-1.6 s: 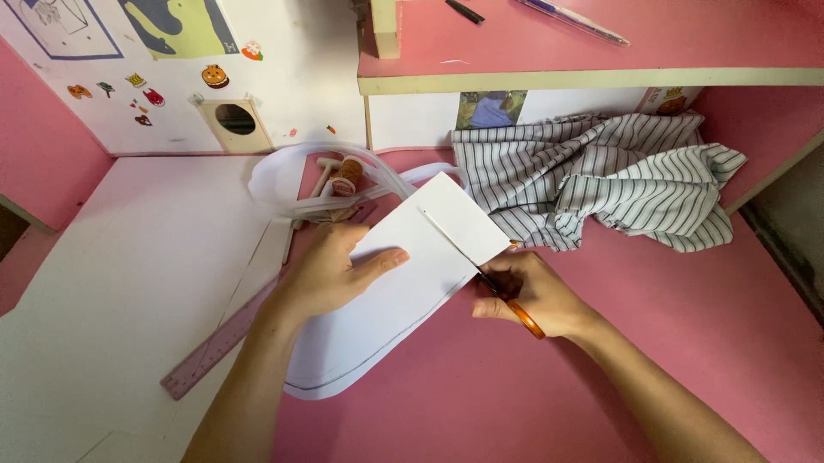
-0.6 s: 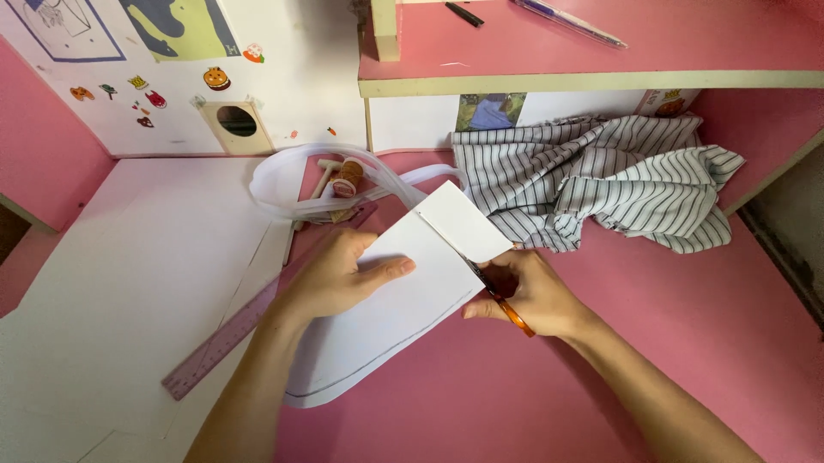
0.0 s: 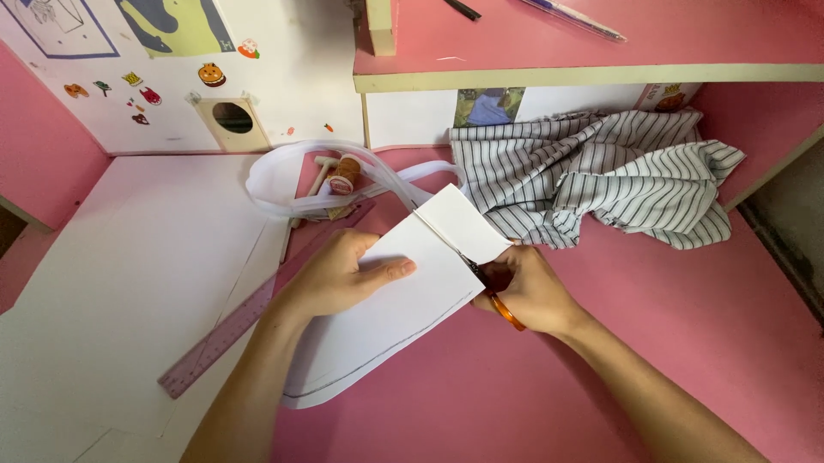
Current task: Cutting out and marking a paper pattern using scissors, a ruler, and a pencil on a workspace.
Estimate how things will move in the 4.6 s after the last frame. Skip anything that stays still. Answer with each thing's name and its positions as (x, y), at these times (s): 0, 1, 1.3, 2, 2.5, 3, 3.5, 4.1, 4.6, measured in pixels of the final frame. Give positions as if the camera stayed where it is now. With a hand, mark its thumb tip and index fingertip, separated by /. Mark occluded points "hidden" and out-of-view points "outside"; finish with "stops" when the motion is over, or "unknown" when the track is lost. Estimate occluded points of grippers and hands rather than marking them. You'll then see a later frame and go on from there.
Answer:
white curved paper pattern: (384, 309) (379, 307) (378, 306) (367, 288) (414, 305) (442, 338) (444, 339) (474, 284) (499, 204)
orange-handled scissors: (476, 273) (474, 272) (473, 272) (519, 254) (518, 259) stops
small rectangular white paper piece: hidden (464, 227) (461, 232) (517, 213) stops
left hand: (405, 264)/(363, 283) (405, 259)/(362, 280) (402, 257)/(362, 277) (392, 227)/(379, 214) (429, 227)/(411, 212) (492, 294)/(457, 224) (489, 319)/(463, 214) (424, 233)/(422, 226) (392, 203)/(342, 173)
right hand: (460, 302)/(466, 284) (473, 298)/(480, 294) (462, 296)/(480, 299) (516, 281)/(540, 207) (489, 251)/(470, 221) (493, 210)/(468, 227) (482, 273)/(487, 195) (544, 200)/(533, 193) (592, 175)/(574, 172)

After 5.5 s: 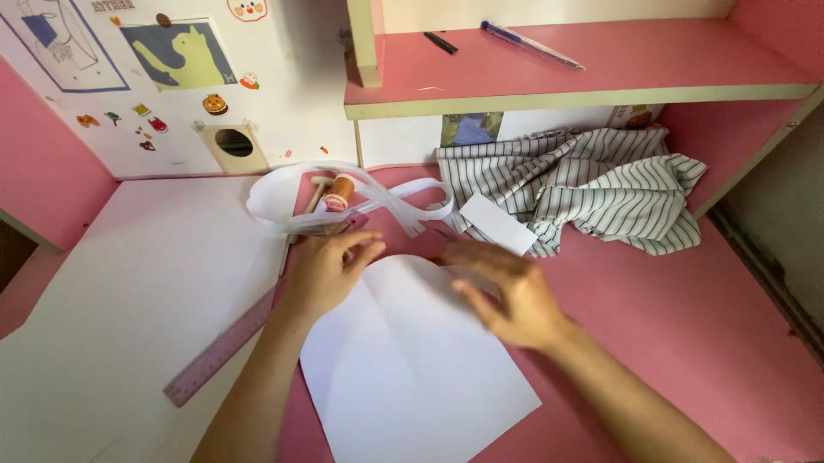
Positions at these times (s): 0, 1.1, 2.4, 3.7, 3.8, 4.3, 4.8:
white curved paper pattern: (409, 363) (400, 383) (393, 267) (361, 212) (351, 199) (343, 192) (340, 192)
orange-handled scissors: (501, 271) (501, 271) (515, 288) (502, 229) (496, 235) (484, 252) (481, 253)
left hand: (383, 246)/(381, 240) (369, 311)/(354, 269) (310, 225)/(302, 233) (261, 213)/(262, 227) (254, 208)/(258, 220) (252, 209)/(255, 222) (250, 207)/(250, 213)
right hand: (455, 285)/(442, 265) (444, 438)/(417, 353) (530, 284)/(525, 258) (511, 270)/(494, 225) (502, 260)/(493, 223) (472, 270)/(465, 236) (472, 271)/(464, 241)

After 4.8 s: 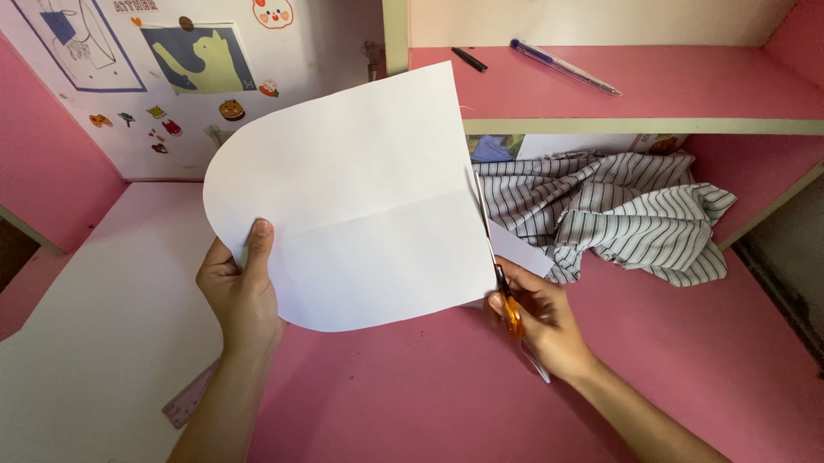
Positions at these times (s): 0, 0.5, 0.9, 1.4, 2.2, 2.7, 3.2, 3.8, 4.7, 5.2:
white curved paper pattern: (358, 208) (357, 210) (360, 213) (362, 208) (389, 231) (387, 230) (387, 230) (388, 232) (404, 255) (406, 257)
orange-handled scissors: (501, 279) (497, 280) (498, 279) (503, 297) (512, 292) (510, 293) (509, 292) (513, 260) (522, 275) (523, 277)
left hand: (264, 221)/(264, 227) (264, 223)/(269, 227) (267, 226)/(272, 228) (263, 222)/(269, 223) (298, 230)/(298, 222) (296, 228)/(298, 228) (296, 228)/(299, 231) (296, 227)/(299, 227) (319, 236)/(314, 259) (323, 237)/(317, 260)
right hand: (491, 298)/(484, 265) (488, 296)/(476, 259) (490, 298)/(481, 258) (489, 308)/(477, 260) (499, 294)/(494, 252) (495, 292)/(487, 251) (492, 290)/(488, 250) (511, 284)/(506, 245) (524, 302)/(512, 247) (510, 292)/(512, 243)

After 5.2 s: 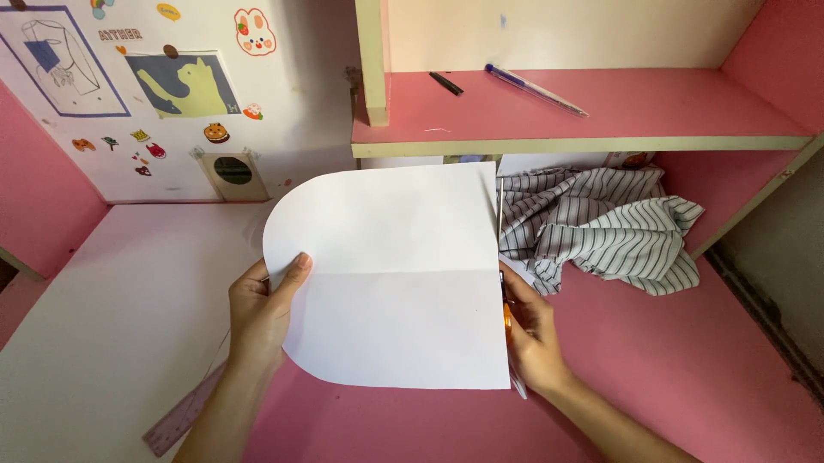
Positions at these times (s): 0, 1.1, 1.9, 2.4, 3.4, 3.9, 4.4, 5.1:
white curved paper pattern: (390, 274) (382, 317) (386, 320) (388, 320) (409, 292) (405, 325) (410, 332) (415, 351)
orange-handled scissors: (505, 291) (487, 292) (482, 300) (481, 298) (522, 269) (514, 282) stops
left hand: (307, 256)/(302, 280) (316, 274)/(296, 259) (307, 278)/(300, 263) (307, 279)/(297, 261) (304, 283)/(306, 293) (276, 255)/(312, 248) (377, 320)/(326, 345) (456, 282)/(444, 296)
right hand: (492, 306)/(492, 258) (482, 293)/(486, 262) (473, 311)/(470, 277) (470, 315)/(469, 277) (538, 245)/(471, 269) (480, 307)/(488, 268) (475, 298)/(486, 269) (474, 311)/(483, 290)

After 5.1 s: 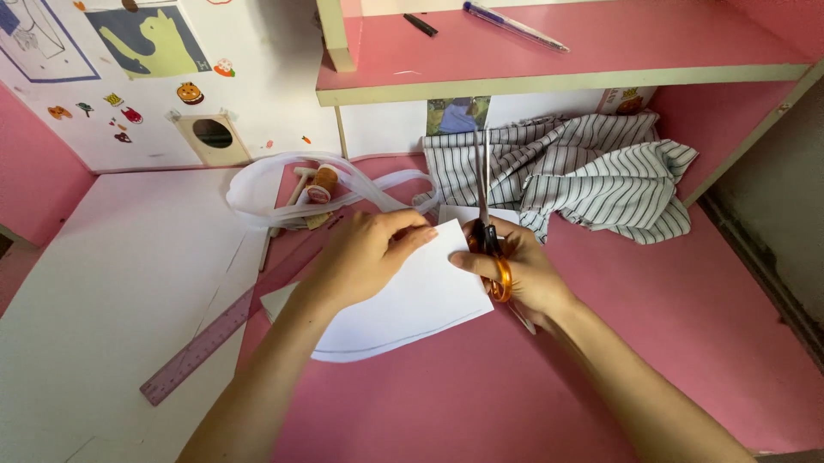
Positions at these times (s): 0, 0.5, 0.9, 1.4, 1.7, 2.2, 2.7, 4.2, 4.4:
white curved paper pattern: (393, 302) (406, 323) (376, 335) (378, 308) (386, 321) (336, 276) stops
orange-handled scissors: (487, 234) (501, 223) (490, 236) (509, 223) (507, 223) (467, 257) (456, 272) stops
left hand: (430, 232)/(420, 248) (446, 245)/(435, 266) (407, 267)/(384, 290) (269, 303)/(252, 301) (433, 285)/(406, 290) (340, 224)/(317, 243) (332, 222)/(310, 240) (340, 223)/(320, 240) (341, 223)/(320, 241)
right hand: (452, 262)/(462, 242) (455, 238)/(467, 224) (439, 259)/(465, 243) (458, 245)/(496, 236) (450, 244)/(486, 230) (441, 274)/(448, 251) (439, 291)/(438, 285) (439, 293)/(433, 281) (437, 293)/(429, 281)

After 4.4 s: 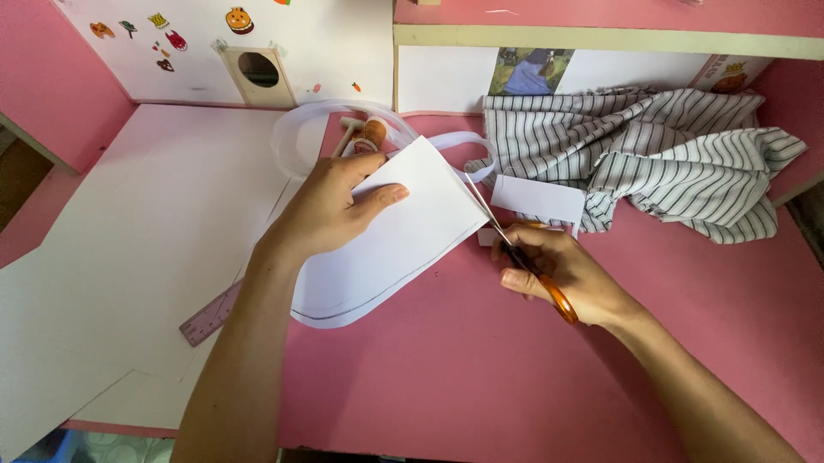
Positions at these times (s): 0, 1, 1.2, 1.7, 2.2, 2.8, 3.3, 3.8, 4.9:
white curved paper pattern: (386, 238) (383, 238) (382, 238) (382, 240) (388, 245) (392, 248) (392, 250) (390, 252) (402, 267)
left hand: (400, 184)/(376, 201) (393, 184)/(367, 200) (392, 184)/(369, 202) (392, 184)/(369, 201) (400, 191)/(377, 207) (407, 197)/(383, 212) (404, 197)/(380, 212) (404, 200)/(377, 213) (423, 214)/(390, 227)
right hand: (496, 272)/(485, 257) (487, 278)/(495, 267) (485, 278)/(494, 265) (487, 279)/(496, 269) (491, 277)/(492, 270) (483, 273)/(497, 264) (483, 278)/(496, 262) (487, 273)/(501, 260) (497, 250)/(511, 250)

